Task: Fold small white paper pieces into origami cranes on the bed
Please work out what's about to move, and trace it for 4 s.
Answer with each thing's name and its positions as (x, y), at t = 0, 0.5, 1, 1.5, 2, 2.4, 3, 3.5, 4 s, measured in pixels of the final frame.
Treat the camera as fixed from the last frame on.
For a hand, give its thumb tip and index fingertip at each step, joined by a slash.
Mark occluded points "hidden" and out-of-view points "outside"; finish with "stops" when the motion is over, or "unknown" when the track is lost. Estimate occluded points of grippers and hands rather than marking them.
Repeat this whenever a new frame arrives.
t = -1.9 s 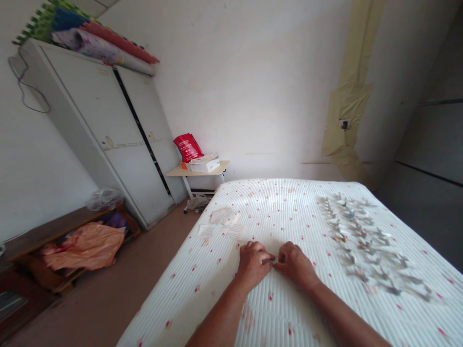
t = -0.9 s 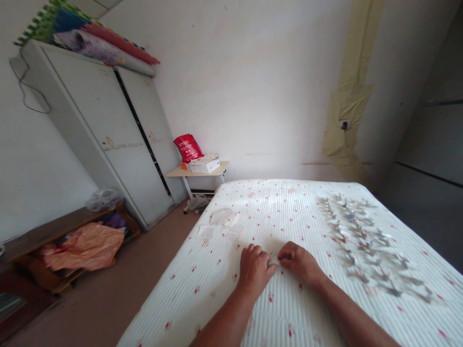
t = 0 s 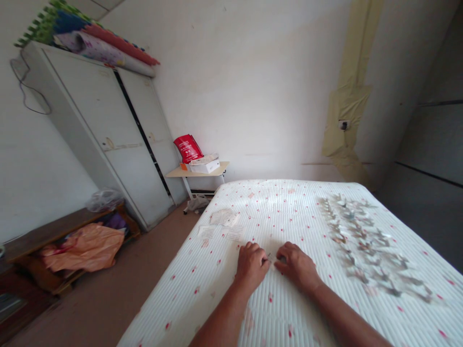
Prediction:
left hand: (267, 261)/(266, 263) (268, 261)/(275, 258) (268, 263)/(273, 257) (265, 260)/(273, 256) (265, 260)/(272, 255) (265, 261)/(269, 254) (264, 261)/(266, 248) stops
right hand: (281, 262)/(280, 261) (283, 259)/(280, 260) (280, 259)/(277, 264) (279, 259)/(278, 262) (278, 258)/(279, 261) (278, 256)/(279, 259) (276, 255)/(279, 258) (274, 254)/(277, 254) (276, 250)/(279, 252)

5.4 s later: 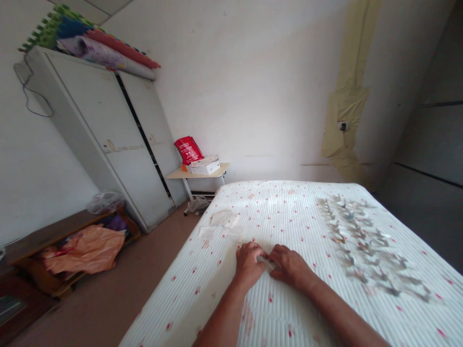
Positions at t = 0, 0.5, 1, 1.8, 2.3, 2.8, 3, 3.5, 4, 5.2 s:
small white paper piece: (266, 261) (264, 259) (265, 259) (273, 262) stops
left hand: (260, 263)/(267, 259) (261, 263)/(267, 259) (265, 259)/(269, 259) (267, 258)/(268, 262) (268, 260)/(272, 260) (271, 265)/(275, 260) stops
right hand: (276, 271)/(269, 264) (272, 265)/(270, 266) (274, 256)/(274, 262) (279, 255)/(281, 263) (281, 256)/(282, 260) (283, 257)/(284, 257) stops

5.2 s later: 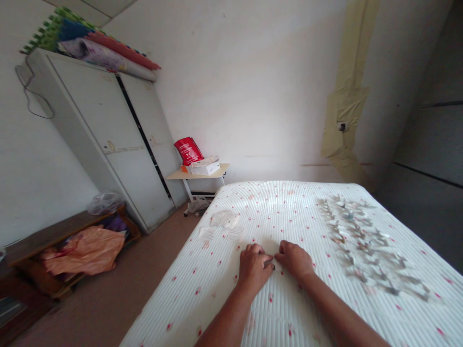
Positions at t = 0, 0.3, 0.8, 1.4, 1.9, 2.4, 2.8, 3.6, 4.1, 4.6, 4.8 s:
right hand: (282, 255)/(283, 255) (285, 255)/(283, 255) (280, 257)/(282, 257) (286, 264)/(280, 261) (282, 266)/(274, 268) (284, 268)/(278, 270) (286, 268)/(283, 271) (288, 263)/(284, 265) (285, 251)/(282, 255) (279, 254)/(280, 258) (281, 255)/(281, 258)

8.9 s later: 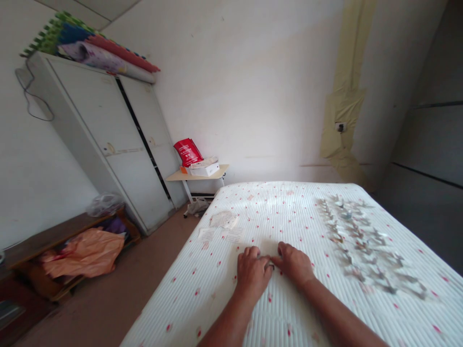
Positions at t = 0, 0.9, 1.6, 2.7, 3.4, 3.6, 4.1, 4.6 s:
small white paper piece: (273, 262) (274, 260) (273, 261) (267, 260) (267, 255) stops
left hand: (271, 266)/(272, 261) (271, 266)/(271, 261) (269, 266)/(270, 258) (261, 257)/(264, 260) (264, 259)/(266, 256) (262, 257)/(264, 258) (261, 256)/(263, 255) (261, 255)/(265, 253)
right hand: (277, 256)/(281, 255) (284, 256)/(282, 256) (281, 261)/(279, 257) (270, 258)/(271, 259) (269, 253)/(273, 258) (268, 254)/(271, 257) (269, 255)/(273, 255) (273, 253)/(276, 254)

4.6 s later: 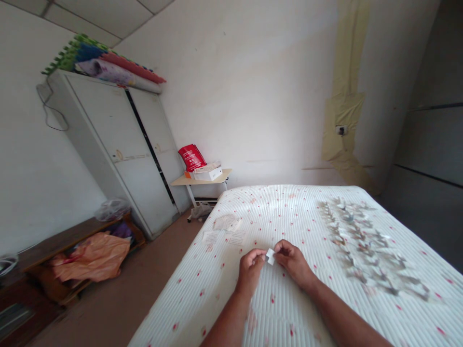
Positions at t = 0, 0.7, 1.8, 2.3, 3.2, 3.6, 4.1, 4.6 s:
right hand: (275, 255)/(278, 256) (275, 256)/(276, 257) (275, 257)/(276, 258) (275, 259)/(275, 257) (273, 256)/(276, 258) (275, 258)/(271, 249) (274, 259)/(270, 246) (272, 259)/(270, 243)

